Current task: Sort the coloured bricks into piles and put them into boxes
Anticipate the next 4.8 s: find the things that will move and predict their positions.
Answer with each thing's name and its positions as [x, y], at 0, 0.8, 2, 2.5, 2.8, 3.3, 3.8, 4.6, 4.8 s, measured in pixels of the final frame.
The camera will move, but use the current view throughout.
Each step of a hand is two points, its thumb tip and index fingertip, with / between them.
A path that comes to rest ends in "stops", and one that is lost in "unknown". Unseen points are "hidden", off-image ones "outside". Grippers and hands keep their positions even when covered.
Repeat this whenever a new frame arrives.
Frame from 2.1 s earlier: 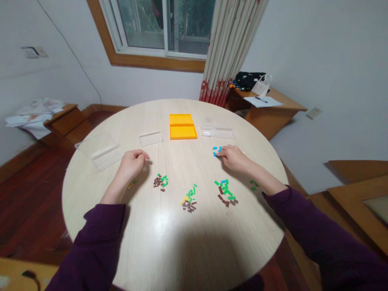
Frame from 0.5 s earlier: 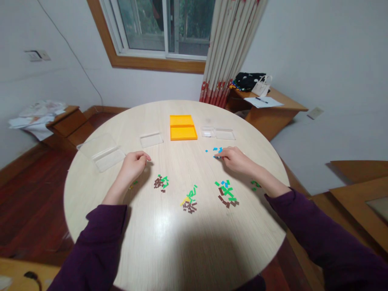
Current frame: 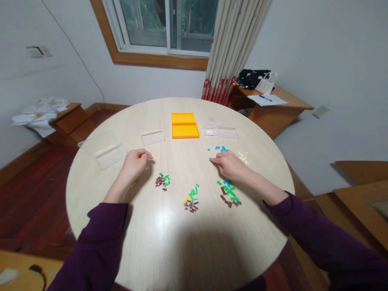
small blue brick: [209, 150] [209, 149] [256, 181] hidden hidden hidden hidden hidden hidden
left hand: [146, 158]/[152, 160] [146, 158]/[152, 160] [147, 158]/[152, 160] [147, 158]/[152, 160] [146, 158]/[152, 160] [143, 155]/[149, 158] [131, 151]/[138, 153] [136, 153]/[142, 155] [136, 153]/[143, 155]
right hand: [218, 164]/[210, 166] [218, 151]/[210, 154] [265, 181]/[253, 184] [244, 163]/[233, 163] [229, 158]/[220, 160] [200, 159]/[197, 164] [148, 175]/[148, 180] [181, 175]/[177, 180] [182, 174]/[175, 180]

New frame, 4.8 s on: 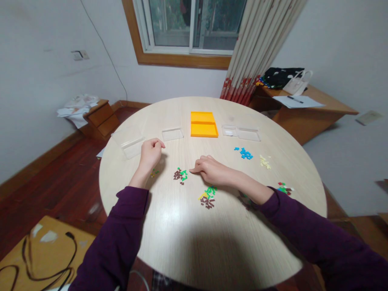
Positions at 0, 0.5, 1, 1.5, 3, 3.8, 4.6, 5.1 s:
right hand: [199, 171]/[191, 176] [211, 181]/[205, 190] [242, 158]/[232, 160] [246, 153]/[235, 150] [262, 168]/[245, 167] [228, 162]/[223, 165] [254, 158]/[244, 158] [247, 158]/[240, 159]

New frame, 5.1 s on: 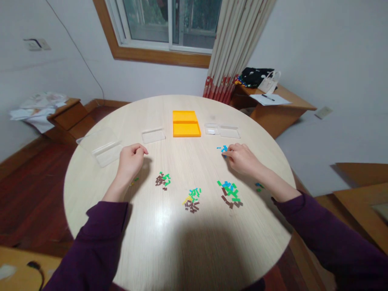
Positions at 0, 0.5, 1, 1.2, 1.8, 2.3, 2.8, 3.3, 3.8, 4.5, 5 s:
small blue brick: hidden [227, 154] [215, 169] [227, 185] hidden hidden hidden hidden hidden hidden hidden
small blue brick: hidden hidden hidden hidden [225, 150] [219, 169] hidden hidden hidden hidden hidden
right hand: [229, 156]/[223, 157] [231, 155]/[225, 156] [221, 169]/[217, 174] [235, 179]/[226, 186] [232, 153]/[222, 154] [228, 170]/[221, 176] [234, 159]/[226, 161] [208, 171]/[200, 176] [230, 150]/[220, 149] [227, 150]/[218, 149] [222, 151]/[215, 151]

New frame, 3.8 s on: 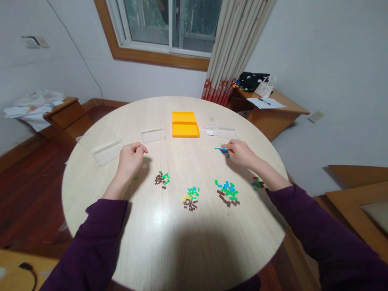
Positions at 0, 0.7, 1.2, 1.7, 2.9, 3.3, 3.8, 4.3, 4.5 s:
small blue brick: [216, 149] [216, 148] [213, 149] [201, 153] [194, 154] [194, 153] [195, 179] stops
small blue brick: hidden hidden hidden hidden hidden hidden hidden [222, 149] [214, 152]
right hand: [228, 150]/[218, 149] [225, 150]/[216, 149] [221, 151]/[213, 151] [209, 155]/[203, 158] [205, 165]/[193, 169] [201, 156]/[194, 158] [226, 152]/[216, 151] [228, 152]/[220, 153] [222, 156]/[215, 157]

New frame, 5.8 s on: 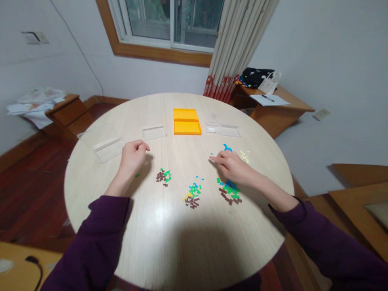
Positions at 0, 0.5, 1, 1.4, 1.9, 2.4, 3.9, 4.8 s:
right hand: [219, 164]/[209, 165] [214, 169]/[204, 171] [234, 152]/[220, 152] [235, 153]/[226, 152] [215, 167]/[207, 168] [239, 159]/[234, 160] [234, 160]/[227, 160] [229, 144]/[218, 143]

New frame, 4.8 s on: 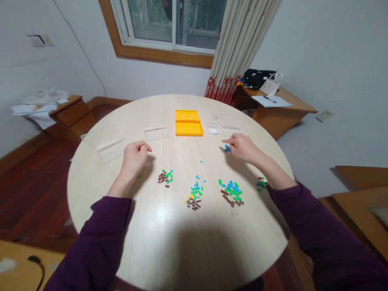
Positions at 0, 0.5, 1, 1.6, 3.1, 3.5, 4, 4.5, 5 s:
small blue brick: hidden hidden hidden hidden hidden [223, 157] [204, 171] stops
small blue brick: hidden hidden hidden hidden hidden hidden hidden [232, 150] [218, 157]
right hand: [231, 145]/[220, 144] [234, 155]/[226, 155] [230, 165]/[220, 167] [239, 153]/[229, 151] [236, 154]/[227, 153] [233, 157]/[221, 156] [222, 171]/[208, 171] [238, 154]/[229, 153] [228, 162]/[216, 161]

